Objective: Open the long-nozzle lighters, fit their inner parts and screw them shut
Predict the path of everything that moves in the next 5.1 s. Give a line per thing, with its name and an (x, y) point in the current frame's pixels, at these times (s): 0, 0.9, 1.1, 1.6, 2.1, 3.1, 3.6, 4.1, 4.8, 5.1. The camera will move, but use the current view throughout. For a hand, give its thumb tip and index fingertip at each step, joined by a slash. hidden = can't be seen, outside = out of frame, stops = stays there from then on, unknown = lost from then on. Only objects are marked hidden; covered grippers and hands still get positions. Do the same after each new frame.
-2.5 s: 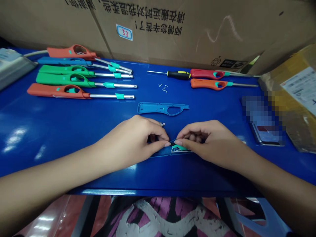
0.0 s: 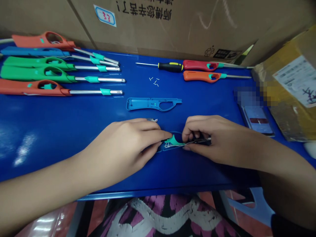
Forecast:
right hand: (188, 143)/(187, 145) (189, 137)/(189, 144) (188, 137)/(189, 144) (184, 135)/(188, 139) (184, 135)/(190, 141) (191, 144)/(182, 143) (187, 140)/(187, 148) (186, 141)/(188, 149) (179, 143)/(183, 140) (188, 138)/(192, 135)

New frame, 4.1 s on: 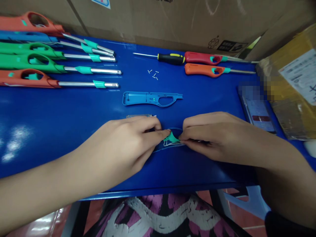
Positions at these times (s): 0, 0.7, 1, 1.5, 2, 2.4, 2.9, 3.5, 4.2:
open blue lighter body with green trigger and metal nozzle: (172, 140) (171, 141) (173, 139) (174, 139) (176, 138) (174, 133) (174, 132) stops
left hand: (154, 141)/(171, 136) (157, 139)/(171, 134) (159, 140)/(171, 132) (167, 151)/(165, 149) (168, 149)/(167, 147) (166, 144)/(166, 141) (163, 141)/(169, 136) (166, 141)/(169, 134) (157, 143)/(173, 134)
right hand: (186, 139)/(188, 148) (179, 141)/(183, 139) (188, 136)/(193, 133) (196, 142)/(194, 143) (203, 135)/(203, 142) (209, 137)/(207, 135) (206, 130)/(210, 135) (202, 128)/(207, 133) (188, 129)/(195, 124)

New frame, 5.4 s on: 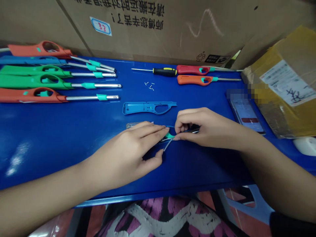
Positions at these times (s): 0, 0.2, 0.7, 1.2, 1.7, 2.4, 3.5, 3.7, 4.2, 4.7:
clear lighter fuel tank: (137, 124) (137, 124) (137, 124) (137, 124) (137, 124) (139, 124) (154, 131) (156, 133) (157, 133) (157, 128)
left hand: (163, 150)/(171, 131) (167, 152)/(171, 132) (158, 151)/(161, 130) (149, 146)/(152, 134) (152, 141)/(153, 127) (138, 124)/(137, 123) (154, 133)/(162, 130) (154, 136)/(167, 122) (153, 137)/(174, 119) (152, 133)/(170, 120)
right hand: (176, 137)/(179, 137) (175, 137)/(177, 136) (171, 137)/(172, 134) (169, 138)/(170, 138) (174, 129)/(176, 129) (172, 133)/(172, 133) (170, 131)/(166, 132) (169, 129)/(167, 132) (169, 127)/(171, 131) (172, 126)/(168, 128)

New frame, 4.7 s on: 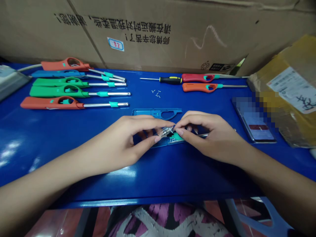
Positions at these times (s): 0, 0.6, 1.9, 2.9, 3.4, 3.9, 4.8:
clear lighter fuel tank: (163, 134) (160, 134) (157, 137) (157, 139) (159, 139) (160, 139) (161, 138)
left hand: (160, 138)/(176, 126) (159, 140)/(172, 126) (156, 142)/(173, 130) (158, 143)/(175, 133) (159, 143)/(175, 132) (161, 142)/(174, 138) (163, 139)/(172, 136)
right hand: (178, 132)/(174, 134) (177, 144)/(173, 144) (176, 139)/(173, 140) (175, 135)/(173, 139) (175, 135)/(173, 139) stops

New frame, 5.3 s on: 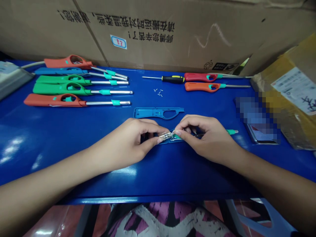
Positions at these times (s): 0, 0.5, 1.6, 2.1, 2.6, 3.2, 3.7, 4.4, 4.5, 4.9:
left hand: (164, 138)/(175, 133) (163, 139)/(175, 135) (163, 137)/(172, 134) (163, 138)/(176, 135) (162, 144)/(170, 132) (162, 136)/(169, 130) (163, 136)/(170, 128) (163, 138)/(170, 132) stops

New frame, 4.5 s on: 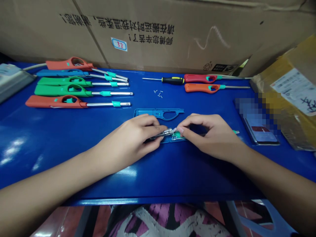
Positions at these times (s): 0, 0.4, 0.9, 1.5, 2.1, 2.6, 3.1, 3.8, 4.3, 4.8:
open blue lighter body with green trigger and metal nozzle: (178, 137) (177, 137) (177, 138) (178, 137) (179, 137) (179, 136) (178, 137) (178, 135) (175, 134) (174, 130)
left hand: (163, 139)/(170, 132) (163, 139)/(171, 134) (163, 140)/(172, 133) (164, 141)/(172, 133) (163, 139)/(171, 128) (165, 147)/(170, 126) (165, 143)/(170, 132) (164, 137)/(169, 131) (164, 133)/(173, 128) (158, 135)/(176, 136)
right hand: (179, 129)/(176, 133) (178, 128)/(176, 134) (177, 130)/(176, 134) (179, 130)/(179, 136) (175, 138)/(171, 127) (173, 136)/(172, 134) (170, 140)/(170, 138) (176, 136)/(173, 128) (184, 135)/(183, 129) (184, 133)/(181, 128)

